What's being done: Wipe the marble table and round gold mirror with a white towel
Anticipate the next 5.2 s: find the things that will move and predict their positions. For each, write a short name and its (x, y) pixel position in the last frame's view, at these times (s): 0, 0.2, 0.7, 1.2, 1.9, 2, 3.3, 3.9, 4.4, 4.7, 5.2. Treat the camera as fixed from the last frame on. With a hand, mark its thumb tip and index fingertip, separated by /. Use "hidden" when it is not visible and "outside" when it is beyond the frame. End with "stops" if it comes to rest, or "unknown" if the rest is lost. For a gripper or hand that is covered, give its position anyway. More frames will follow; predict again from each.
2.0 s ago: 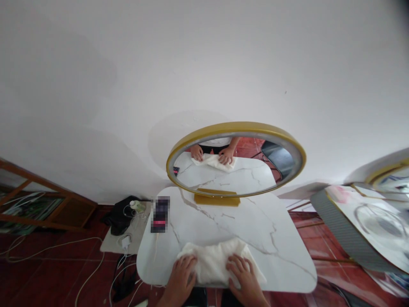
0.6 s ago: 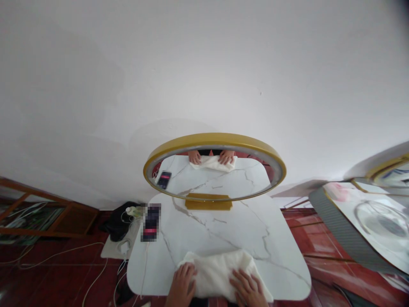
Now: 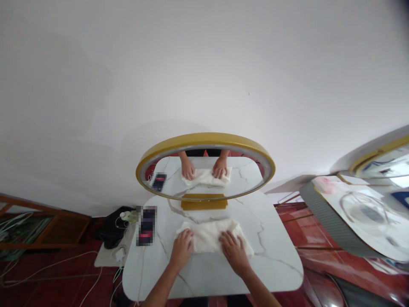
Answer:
white towel: (212, 236) (210, 222) (240, 268) (269, 264) (261, 222) (260, 220) (271, 248) (261, 224) (272, 265) (265, 266) (225, 269)
left hand: (190, 243)/(194, 235) (191, 229)/(194, 221) (216, 283)/(217, 272) (249, 279)/(250, 263) (248, 237)/(249, 222) (247, 234)/(248, 219) (249, 257)/(256, 247) (249, 248)/(247, 233) (255, 283)/(257, 274) (244, 283)/(246, 276) (201, 284)/(205, 278)
right hand: (224, 247)/(219, 240) (220, 230)/(216, 226) (252, 286)/(244, 274) (284, 281)/(275, 268) (263, 235)/(262, 221) (262, 231)/(261, 218) (280, 268)/(274, 250) (269, 236)/(263, 223) (282, 286)/(277, 268) (280, 288)/(269, 266) (242, 293)/(231, 269)

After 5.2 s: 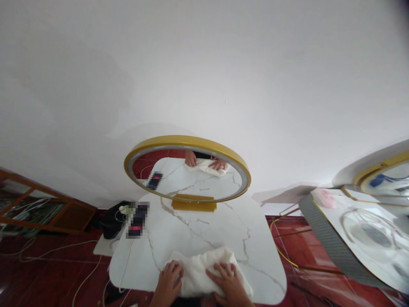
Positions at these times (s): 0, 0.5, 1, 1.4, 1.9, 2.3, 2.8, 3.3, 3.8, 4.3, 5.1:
white towel: (204, 271) (197, 231) (194, 249) (194, 254) (192, 237) (190, 264) (192, 235) (192, 248) (185, 264) (168, 241) (175, 241)
left hand: (179, 281)/(184, 276) (176, 236)/(181, 231) (171, 259)/(176, 252) (168, 261)/(174, 257) (181, 253)/(190, 238) (173, 282)/(184, 268) (179, 244)/(189, 235) (180, 257)/(188, 249) (165, 275)/(170, 262) (163, 223)/(168, 212) (165, 232)/(169, 220)
right hand: (218, 297)/(210, 272) (206, 242)/(201, 229) (207, 267)/(202, 250) (206, 272)/(202, 253) (192, 250)/(190, 234) (196, 291)/(190, 267) (199, 248)/(192, 233) (198, 263)/(193, 246) (192, 277)/(186, 262) (163, 270)/(167, 240) (187, 278)/(179, 253)

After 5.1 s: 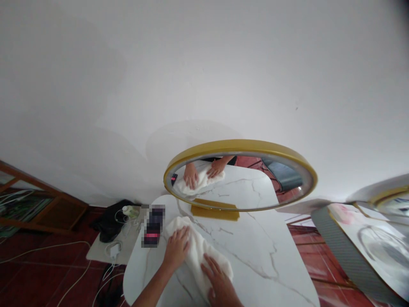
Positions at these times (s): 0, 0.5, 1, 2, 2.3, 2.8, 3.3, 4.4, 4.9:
white towel: (199, 252) (218, 251) (219, 250) (186, 273) (205, 278) (274, 297) (283, 270) (277, 245) (268, 279)
left hand: (187, 242)/(190, 228) (195, 262)/(202, 246) (198, 253)/(201, 251) (166, 279)/(169, 271) (182, 283)/(185, 270) outside/(254, 295) (263, 290)/(264, 265) (260, 257)/(261, 244) (249, 294)/(253, 294)
right hand: (216, 296)/(203, 265) (232, 262)/(226, 248) (227, 262)/(224, 248) (194, 292)/(191, 272) (216, 300)/(211, 278) outside/(278, 296) (284, 285)/(280, 267) (281, 257)/(279, 242) unknown

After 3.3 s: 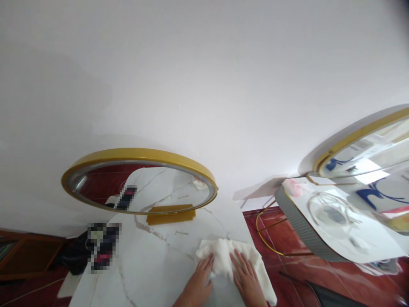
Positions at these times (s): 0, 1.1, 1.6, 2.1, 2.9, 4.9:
white towel: (233, 258) (229, 234) (218, 271) (176, 287) (169, 256) (179, 266)
left hand: (210, 284)/(215, 258) (210, 251)/(214, 237) (197, 292)/(202, 291) outside/(154, 300) (142, 265)/(147, 261) unknown
right hand: (235, 273)/(231, 256) (234, 245)/(231, 231) unknown

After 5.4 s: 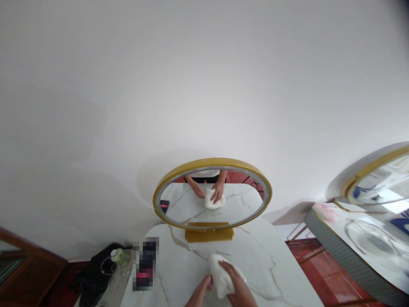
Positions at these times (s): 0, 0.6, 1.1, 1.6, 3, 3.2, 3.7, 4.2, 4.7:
white towel: (224, 275) (239, 254) (239, 242) (222, 253) (221, 251) (225, 250) (223, 250) (243, 253) (241, 250)
left hand: (210, 280)/(214, 274) (197, 252)/(201, 237) stops
right hand: (233, 296)/(221, 262) (243, 266)/(227, 240) (240, 253)/(229, 230) (224, 265)/(208, 243) (212, 260)/(209, 236) (216, 258)/(211, 238) (212, 256)/(209, 238) (233, 255)/(228, 238) (236, 254)/(227, 238)

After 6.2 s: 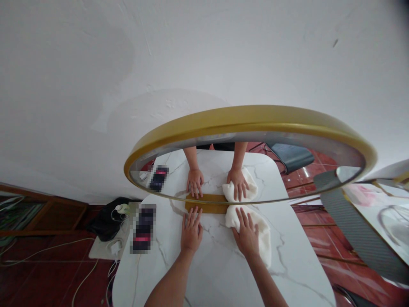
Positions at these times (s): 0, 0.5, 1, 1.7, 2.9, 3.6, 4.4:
white towel: (249, 230) (239, 231) (230, 228) (232, 228) (234, 231) (228, 234) (205, 223)
left hand: (197, 224)/(202, 210) (196, 224)/(197, 209) (195, 224)/(196, 210) (195, 224)/(196, 210) (195, 224)/(196, 209) (194, 224)/(195, 210) (188, 224)/(187, 212)
right hand: (237, 226)/(237, 210) (226, 233)/(224, 214) (219, 232)/(217, 213) (221, 232)/(218, 214) (221, 234)/(220, 217) (215, 235)/(213, 218) (194, 222)/(190, 206)

